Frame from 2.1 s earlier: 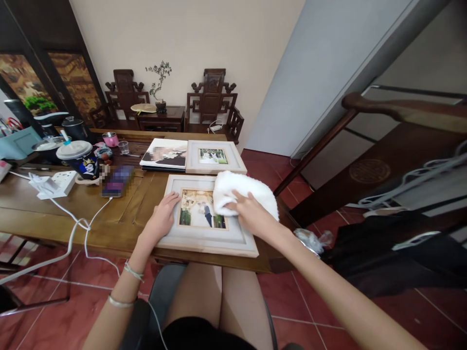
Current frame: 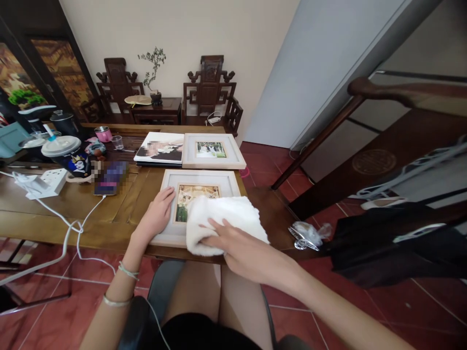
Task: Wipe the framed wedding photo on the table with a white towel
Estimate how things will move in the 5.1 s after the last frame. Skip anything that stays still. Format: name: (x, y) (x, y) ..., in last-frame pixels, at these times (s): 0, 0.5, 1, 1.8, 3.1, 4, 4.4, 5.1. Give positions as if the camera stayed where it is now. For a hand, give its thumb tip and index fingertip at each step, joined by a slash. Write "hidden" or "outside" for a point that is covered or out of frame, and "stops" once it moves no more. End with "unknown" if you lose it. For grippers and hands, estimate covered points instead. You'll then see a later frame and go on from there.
white fluffy towel: (225, 223) (221, 186) (214, 208) (223, 221) (202, 187) (201, 221) (247, 224) (267, 231)
right hand: (237, 252)/(198, 243) (225, 203)/(200, 197) (228, 233)/(192, 226) (236, 252)/(194, 246) (202, 206)/(181, 199) (207, 244)/(179, 245) (261, 252)/(228, 254) (262, 258)/(233, 256)

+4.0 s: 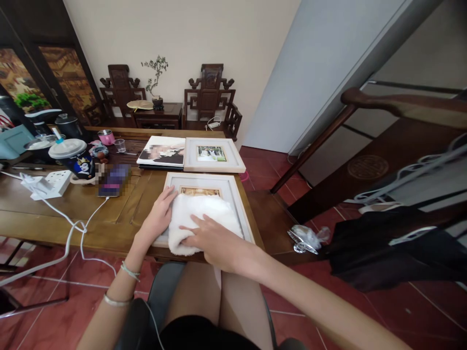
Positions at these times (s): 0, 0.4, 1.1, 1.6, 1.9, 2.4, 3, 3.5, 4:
white fluffy towel: (204, 222) (247, 225) (267, 232) (249, 186) (264, 219) (243, 182) (233, 176) (262, 217) (245, 182)
right hand: (210, 244)/(181, 245) (261, 251)/(229, 255) (263, 258)/(235, 256) (243, 200)/(227, 196) (266, 246)/(236, 238) (241, 197)/(223, 185) (229, 186)/(216, 187) (266, 242)/(237, 240) (248, 198)/(224, 192)

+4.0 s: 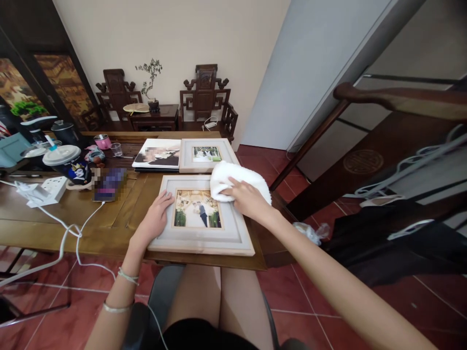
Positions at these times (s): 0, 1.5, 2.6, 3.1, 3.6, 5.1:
white fluffy towel: (240, 183) (245, 231) (231, 226) (226, 186) (222, 215) (209, 210)
right hand: (243, 198)/(220, 193) (244, 258)/(216, 258) (232, 254)/(203, 247) (219, 203)/(205, 197) (225, 237)/(197, 232) (210, 234)/(188, 232)

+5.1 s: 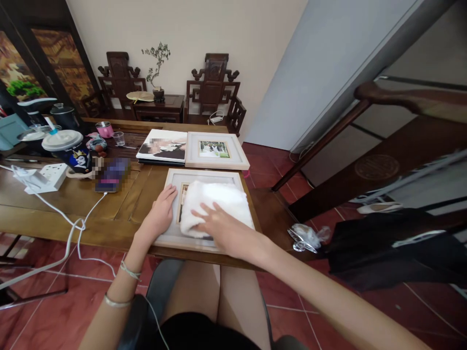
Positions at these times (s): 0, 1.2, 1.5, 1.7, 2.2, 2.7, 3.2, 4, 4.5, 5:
white fluffy towel: (216, 207) (201, 181) (202, 188) (200, 212) (196, 222) (237, 228) (211, 226) (229, 226) (258, 202) (273, 223)
left hand: (170, 204)/(180, 191) (171, 197)/(176, 183) (173, 195)/(177, 184) (170, 194)/(179, 188) (168, 201)/(177, 189) stops
right hand: (217, 232)/(192, 227) (194, 199)/(178, 194) (183, 210)/(175, 206) (193, 237)/(177, 234) (178, 249)/(172, 246) (224, 258)/(207, 253) (204, 255)/(186, 251) (230, 255)/(201, 251) (259, 224)/(231, 217) (286, 257)/(244, 249)

